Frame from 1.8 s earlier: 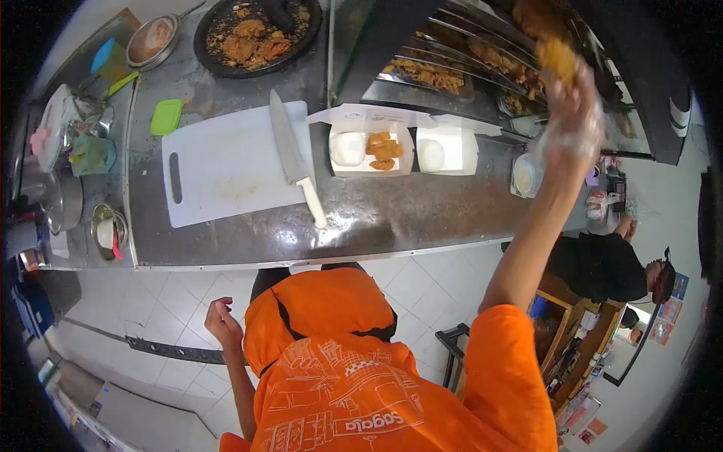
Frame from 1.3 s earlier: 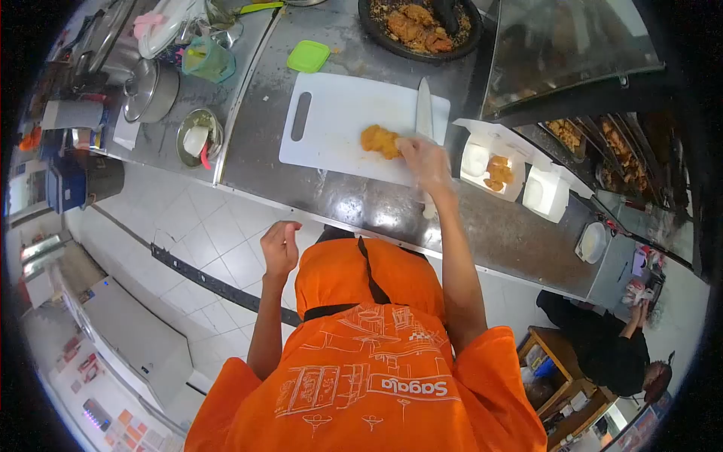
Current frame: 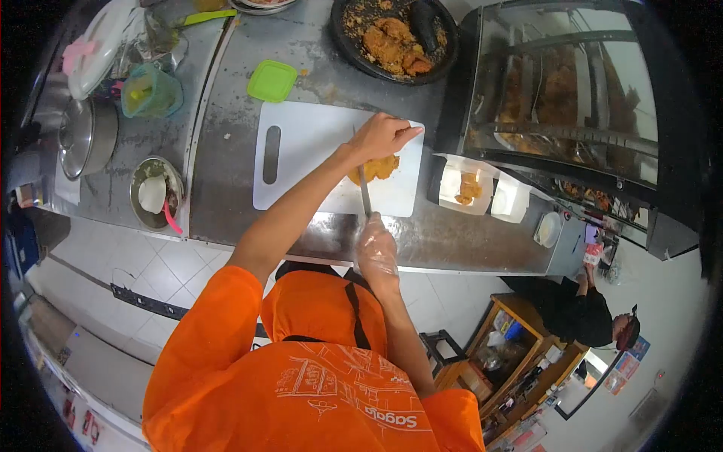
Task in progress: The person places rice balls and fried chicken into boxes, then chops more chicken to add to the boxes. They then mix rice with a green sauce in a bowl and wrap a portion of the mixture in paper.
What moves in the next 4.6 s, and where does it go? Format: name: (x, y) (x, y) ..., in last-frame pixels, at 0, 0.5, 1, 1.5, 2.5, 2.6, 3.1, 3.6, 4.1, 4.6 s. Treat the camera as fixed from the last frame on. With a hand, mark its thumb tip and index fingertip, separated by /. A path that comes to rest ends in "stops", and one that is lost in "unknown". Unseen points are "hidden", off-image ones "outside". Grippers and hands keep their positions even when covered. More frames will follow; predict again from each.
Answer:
fried chicken fillet: (374, 168) (374, 168) (374, 168) (374, 168) (374, 168) (374, 168) (374, 168) (356, 166) (464, 206) (524, 205)
white-handled kitchen knife: (365, 192) (375, 186) (379, 187) (382, 186) (400, 189) (395, 189) (411, 173) (407, 187) stops
left hand: (418, 133)/(399, 140) (411, 107)/(404, 126) (411, 101)/(409, 125) (430, 117)/(416, 134) (449, 129)/(431, 144) (448, 136)/(428, 146) (341, 150)/(345, 160) (251, 238)/(269, 233) (374, 218)/(370, 220) (472, 179)/(460, 171)
right hand: (370, 220)/(369, 227) (379, 213)/(376, 220) (382, 211)/(379, 219) (384, 218)/(388, 214) (400, 215)/(401, 218) (396, 214)/(397, 215) (417, 197)/(421, 201) (347, 166)/(358, 160) (471, 207)/(471, 205) (535, 216)/(536, 213)

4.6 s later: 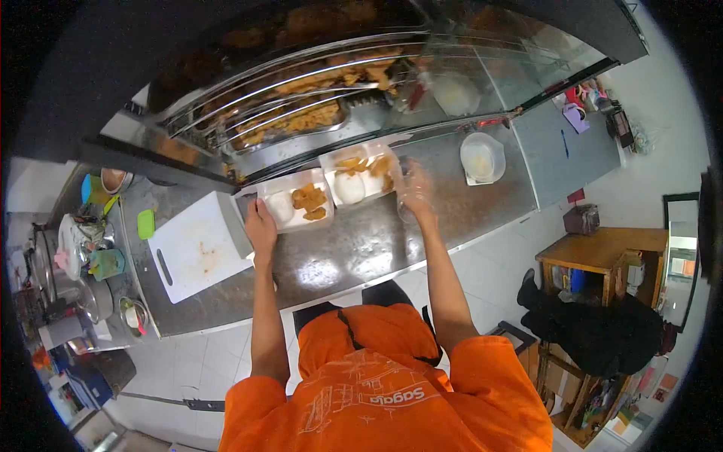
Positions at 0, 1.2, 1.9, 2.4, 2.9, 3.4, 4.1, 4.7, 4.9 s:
fried chicken fillet: (373, 168) (407, 195) (443, 220) (526, 203) (561, 160) stops
white takeaway box with rice and chicken nuggets: (295, 201) (319, 213) (363, 219) (480, 216) (536, 157) (535, 151) stops
white takeaway box with rice ball: (361, 175) (409, 187) (432, 210) (517, 202) (558, 156) stops
white paper order slip: outside outside outside outside outside outside (541, 145) (525, 155) (525, 155)
left hand: (263, 201)/(260, 200) (396, 213)/(386, 191) (332, 210)/(330, 211) (461, 203)/(456, 204) (525, 160)/(515, 157) unknown
right hand: (396, 168)/(409, 161) (416, 220)/(411, 211) (469, 221)/(468, 223) (543, 195)/(543, 195) (573, 158)/(571, 157) (561, 177)/(558, 177) (560, 197)/(557, 195) (557, 196)/(553, 184) (546, 209)/(540, 185)

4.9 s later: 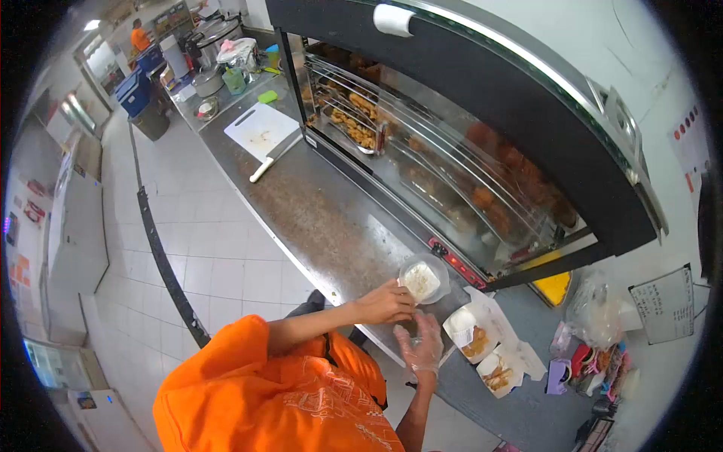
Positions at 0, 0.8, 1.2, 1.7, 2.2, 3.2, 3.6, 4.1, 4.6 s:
sliding glass door of food warmer: (469, 186) (469, 186) (470, 195) (410, 160) (385, 125) hidden hidden hidden hidden
small white cup: (204, 108) (204, 108) (204, 108) (204, 108) (204, 108) (234, 96) (240, 104) stops
white rice cooker lid: (238, 51) (238, 51) (238, 51) (238, 51) (238, 51) (238, 51) (237, 53) (239, 57) (257, 29)
left hand: (406, 317)/(413, 311) (248, 197)/(256, 198) (249, 104)/(249, 100) (274, 95)/(278, 91) (145, 71)/(149, 61) (195, 67)/(198, 65) (218, 50)/(220, 49) (222, 51)/(221, 49) (243, 6)/(244, 8)
right hand: (400, 330)/(421, 314) (247, 201)/(250, 188) (360, 122)/(379, 129) (309, 96)/(324, 100) (280, 77)/(295, 85) (219, 89)/(229, 86) (214, 92)/(219, 98) (230, 38)/(234, 34) (230, 36)/(235, 37)

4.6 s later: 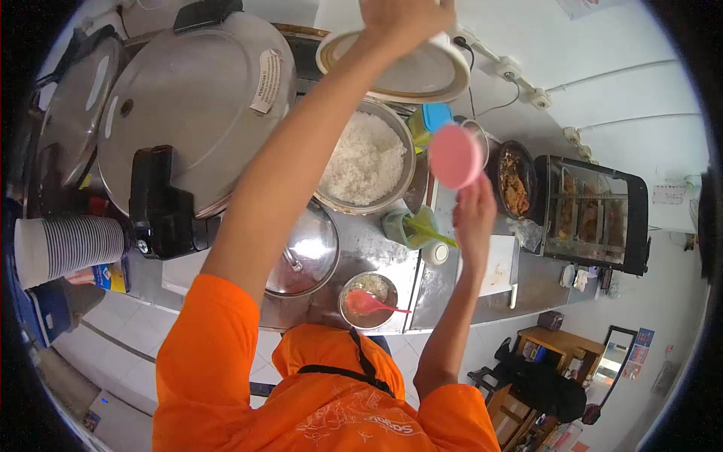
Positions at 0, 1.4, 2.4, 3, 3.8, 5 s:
small steel mixing bowl: (368, 301) (368, 301) (368, 301) (367, 300) (356, 272) (363, 270)
pink plastic rice scoop: (456, 158) (373, 163) (368, 171) (369, 125) (388, 154) (386, 165)
left hand: (439, 5)/(413, 5) (331, 208)/(358, 213) (330, 213)/(353, 215) (342, 306)/(334, 305) (329, 288)/(328, 283) (313, 314)/(309, 308)
right hand: (472, 180)/(466, 169) (395, 152)/(396, 162) (384, 160)/(383, 157) (389, 125)/(394, 120) (400, 172)/(398, 184) (389, 189)/(374, 189)

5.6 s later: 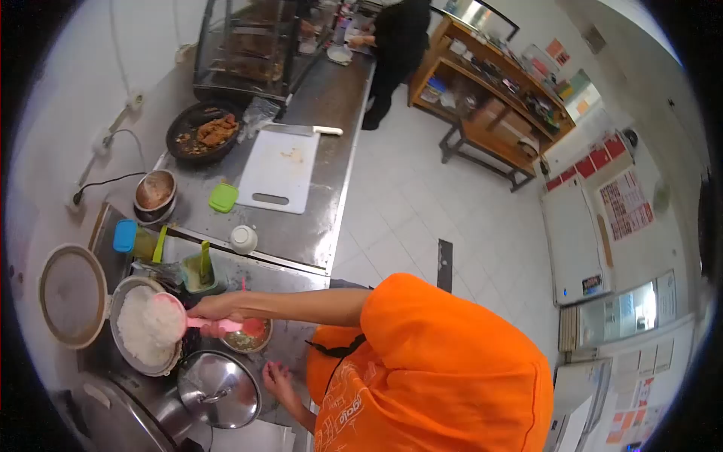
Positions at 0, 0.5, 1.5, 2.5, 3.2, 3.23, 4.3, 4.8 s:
pink plastic rice scoop: (169, 318) (233, 306) (236, 330) (122, 333) (121, 319) (123, 320) (158, 334) (134, 310)
left hand: (270, 363)/(270, 361) (260, 355)/(264, 350) (259, 350)/(251, 350) (176, 364)/(176, 332) (173, 363)/(173, 332) (173, 363)/(173, 332) (169, 358)/(167, 331) (176, 359)/(176, 331)
right hand: (185, 314)/(196, 326) (251, 303)/(254, 306) (255, 321)/(239, 314) (112, 324)/(110, 316) (115, 310)/(118, 300) (116, 310)/(119, 300) (147, 328)/(151, 314) (131, 298)/(138, 294)

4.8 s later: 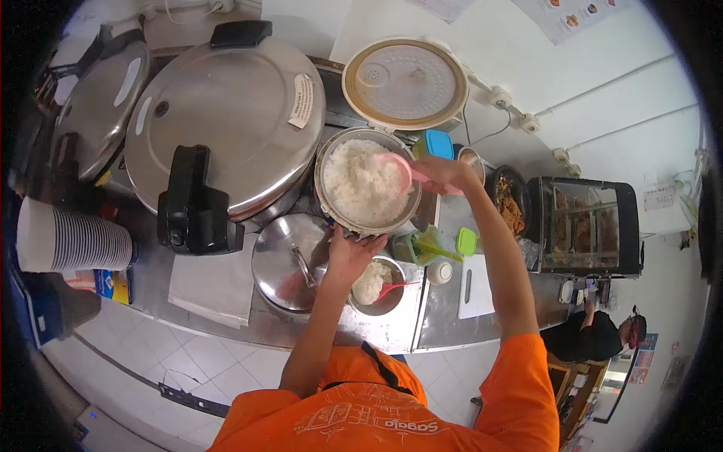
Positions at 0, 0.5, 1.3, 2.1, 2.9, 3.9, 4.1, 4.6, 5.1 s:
pink plastic rice scoop: (394, 173) (378, 182) (406, 175) (411, 294) (385, 296) (408, 300) (393, 304) stops
white rice cooker lid: (404, 84) (404, 84) (404, 84) (404, 84) (404, 84) (395, 85) (402, 92) (364, 163) (360, 168)
left hand: (339, 219)/(367, 218) (338, 217)/(366, 222) (341, 250)/(353, 244) (334, 273)/(346, 267) (351, 294)/(356, 293) (461, 55)/(443, 47) (476, 75)/(455, 66) (399, 228)/(401, 209) (396, 229)/(379, 206)
right hand: (413, 176)/(412, 181) (394, 188)/(388, 178) (405, 195)/(390, 194) (422, 297)/(411, 299) (397, 308)/(400, 296) (408, 330)/(405, 310) (401, 326)/(392, 309) (409, 318)/(407, 316) (407, 308)/(396, 301)

